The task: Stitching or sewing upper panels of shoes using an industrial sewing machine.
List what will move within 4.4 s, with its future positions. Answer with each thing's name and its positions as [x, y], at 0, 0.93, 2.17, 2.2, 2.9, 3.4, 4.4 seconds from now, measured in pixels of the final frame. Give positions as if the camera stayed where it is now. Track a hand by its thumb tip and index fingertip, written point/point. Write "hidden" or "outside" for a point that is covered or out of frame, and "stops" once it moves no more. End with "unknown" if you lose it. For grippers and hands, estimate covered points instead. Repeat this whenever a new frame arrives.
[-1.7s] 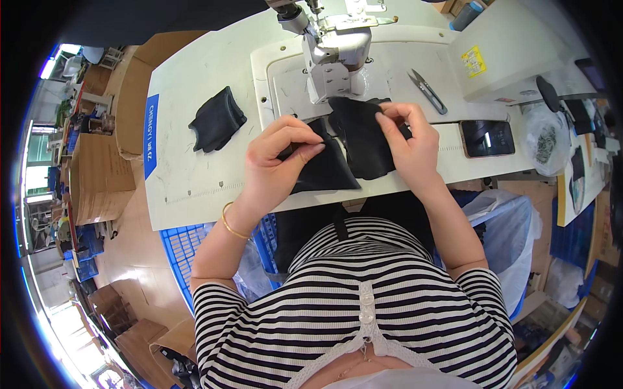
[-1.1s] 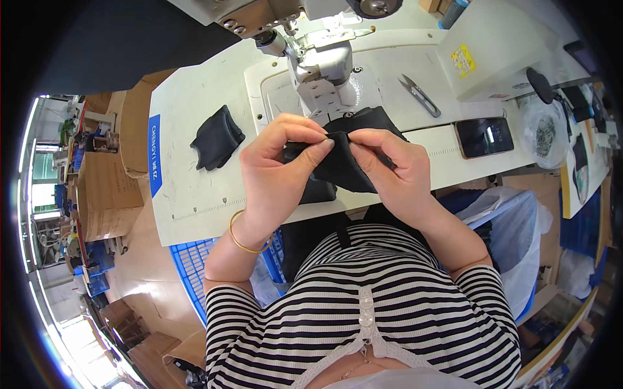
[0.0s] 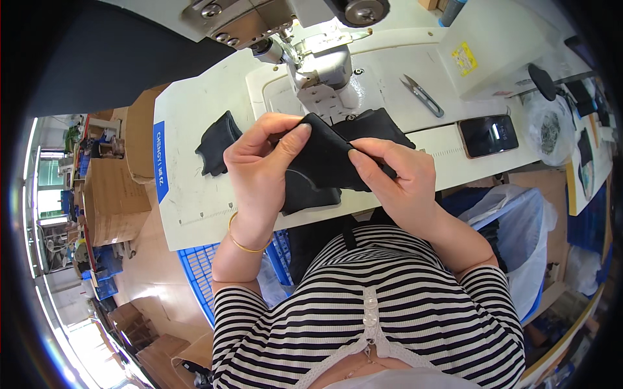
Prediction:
black fabric shoe panel: [321, 156] [297, 123] [292, 111] [291, 110] [288, 105] [282, 96] [301, 80]
black leather shoe panel: [346, 177] [313, 164] [304, 154] [303, 153] [302, 147] [291, 132] [303, 95]
left hand: [306, 131]/[304, 122] [287, 82]/[288, 75] [282, 69]/[281, 59] [281, 68]/[280, 57] [280, 63]/[277, 52] [261, 57]/[267, 44] [312, 111]/[295, 88]
right hand: [354, 159]/[354, 146] [336, 114]/[330, 120] [328, 102]/[321, 109] [327, 101]/[320, 108] [327, 113]/[319, 109] [318, 94]/[311, 101] [327, 101]/[317, 92]

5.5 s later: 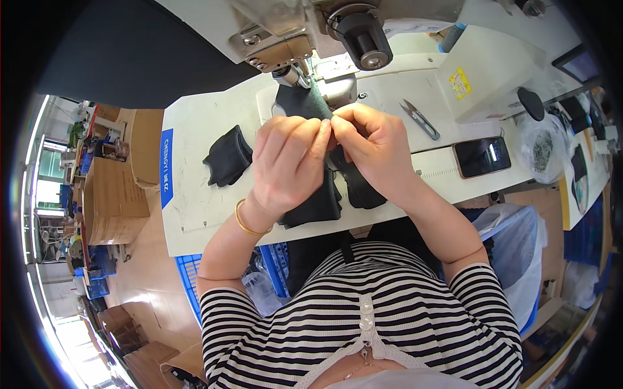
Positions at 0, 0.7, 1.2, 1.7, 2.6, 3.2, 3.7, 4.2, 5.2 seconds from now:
black fabric shoe panel: [301, 102] [304, 101] [303, 96] [304, 97] [300, 94] [291, 98] [232, 154] stops
left hand: [315, 137]/[328, 123] [301, 127]/[313, 118] [296, 114]/[307, 106] [293, 106]/[300, 92] [293, 98]/[297, 87] [292, 104]/[287, 87] [220, 174]/[220, 156] [326, 184]/[321, 171] [335, 174]/[331, 169]
right hand: [334, 124]/[334, 131] [330, 118]/[328, 131] [326, 108]/[322, 122] [324, 116]/[317, 123] [325, 130]/[320, 139] [382, 152]/[391, 138] [377, 160]/[389, 140] [391, 150]/[395, 146] [361, 172]/[358, 161]

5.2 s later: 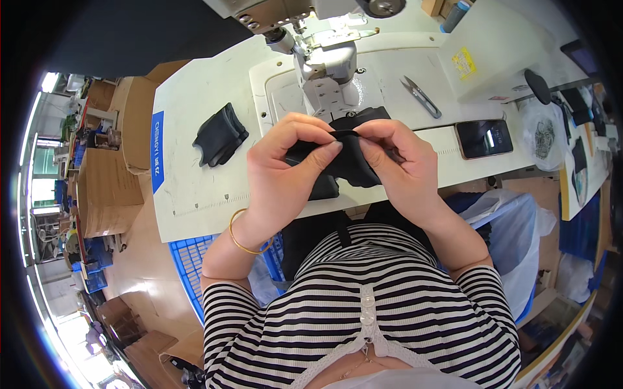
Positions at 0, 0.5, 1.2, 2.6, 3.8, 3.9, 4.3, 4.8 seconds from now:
black fabric shoe panel: [321, 156] [340, 160] [343, 157] [299, 102] [295, 103] [299, 99] [298, 98] [293, 95]
black leather shoe panel: [356, 165] [361, 171] [362, 170] [311, 140] [305, 144] [304, 143] [304, 141] [295, 136]
left hand: [334, 148]/[329, 141] [332, 145]/[328, 138] [341, 140]/[339, 131] [294, 61]/[294, 56] [290, 63]/[288, 55] [292, 62]/[290, 52] [284, 63]/[281, 49] [285, 57]/[288, 43]
right hand: [361, 145]/[358, 134] [357, 147]/[356, 134] [359, 140]/[361, 134] [333, 96]/[331, 101] [337, 102]/[327, 107] [338, 107]/[327, 111] [332, 112]/[324, 114] [331, 105]/[323, 106]

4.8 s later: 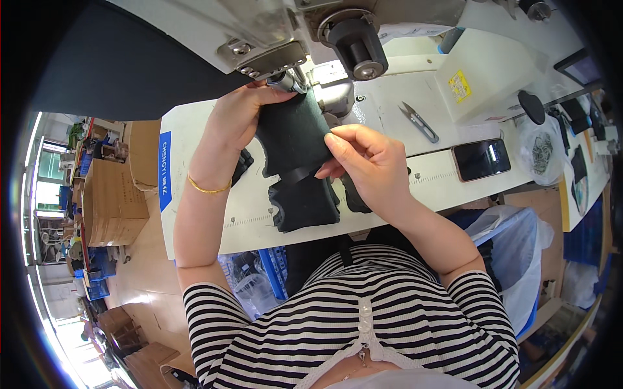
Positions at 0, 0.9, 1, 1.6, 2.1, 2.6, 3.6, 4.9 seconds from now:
black fabric shoe panel: [293, 134] [283, 117] [291, 115] [302, 111] [295, 105] [299, 103] [305, 102] [291, 104]
black leather shoe panel: [295, 175] [279, 149] [281, 147] [312, 125] hidden hidden hidden hidden
left hand: [286, 90]/[289, 76] [262, 70]/[270, 61] [273, 81]/[277, 66] [299, 125]/[301, 111] [301, 143]/[311, 123] [298, 138]/[307, 118] [290, 112]/[300, 99] [287, 103]/[285, 88]
right hand: [330, 140]/[322, 140] [316, 117]/[309, 123] [319, 116]/[312, 122] [327, 128]/[319, 123] [326, 125]/[317, 130] [327, 125]/[324, 134] [326, 118]/[318, 126] [341, 145]/[337, 152]

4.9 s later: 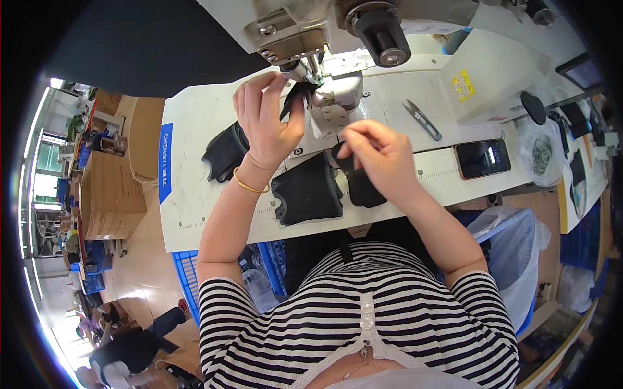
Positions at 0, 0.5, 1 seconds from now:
black fabric shoe panel: [298, 94] [228, 118] [224, 153]
left hand: [293, 95]/[292, 79] [219, 136]/[220, 116] [318, 176]/[316, 161]
right hand: [346, 137]/[341, 144] [378, 155]/[389, 138] [378, 151]/[384, 145]

